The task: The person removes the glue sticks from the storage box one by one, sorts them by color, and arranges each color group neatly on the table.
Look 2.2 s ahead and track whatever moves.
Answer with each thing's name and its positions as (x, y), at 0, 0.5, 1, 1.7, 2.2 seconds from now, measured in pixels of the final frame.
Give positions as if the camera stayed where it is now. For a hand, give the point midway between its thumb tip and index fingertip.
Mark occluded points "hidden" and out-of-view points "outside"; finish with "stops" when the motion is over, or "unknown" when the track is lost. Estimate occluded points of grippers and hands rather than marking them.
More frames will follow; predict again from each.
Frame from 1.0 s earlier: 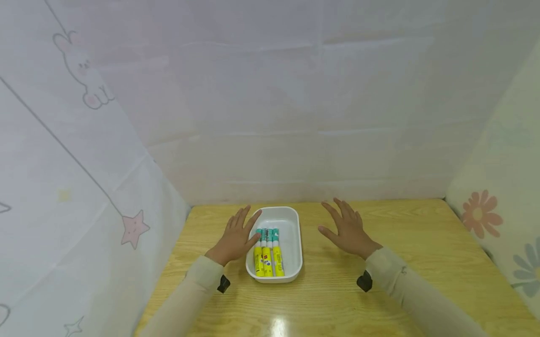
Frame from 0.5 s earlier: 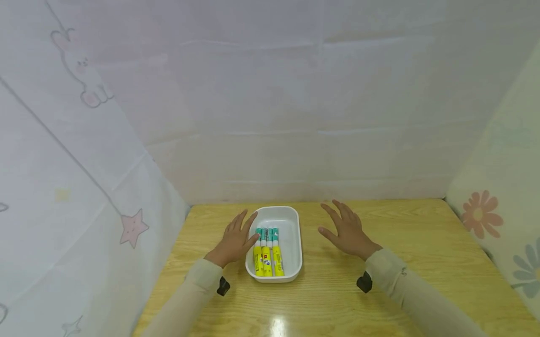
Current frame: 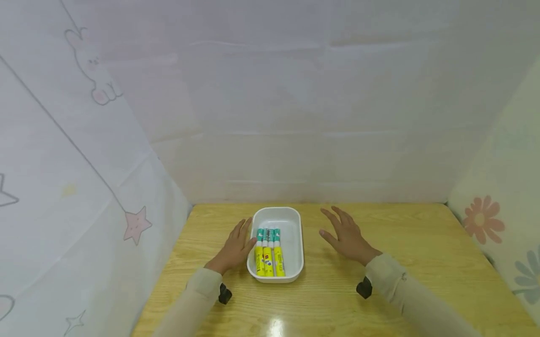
right hand: (315, 220) (312, 218) (309, 214) (306, 212) (297, 213)

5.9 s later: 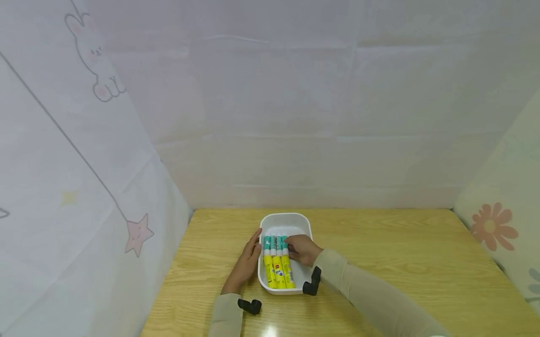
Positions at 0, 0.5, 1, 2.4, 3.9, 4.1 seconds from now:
teal and white glue stick: (285, 245) (284, 244) (284, 244) (281, 235) (330, 230) (328, 234)
right hand: (279, 242) (278, 242) (277, 242) (274, 235) (324, 228) (323, 231)

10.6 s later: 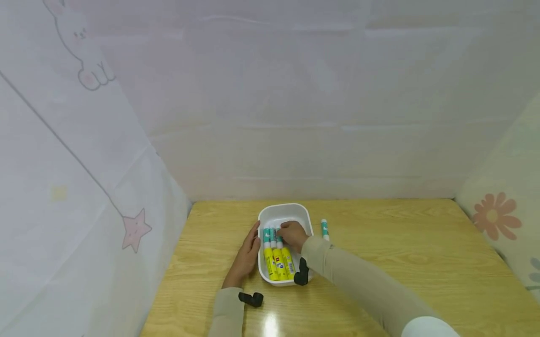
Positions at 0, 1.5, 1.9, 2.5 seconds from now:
teal and white glue stick: (279, 238) (281, 233) (284, 223) (316, 204)
right hand: (272, 230) (274, 225) (277, 217) (308, 198)

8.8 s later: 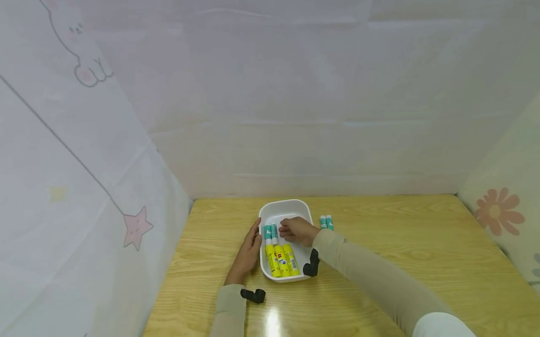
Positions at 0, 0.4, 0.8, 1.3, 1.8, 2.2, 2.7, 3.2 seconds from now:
teal and white glue stick: (274, 234) (274, 234) (274, 234) (274, 233) (273, 233) (273, 234) (275, 230) (281, 214)
right hand: (274, 225) (272, 226) (269, 230) (268, 228) (267, 229) (267, 229) (268, 226) (275, 212)

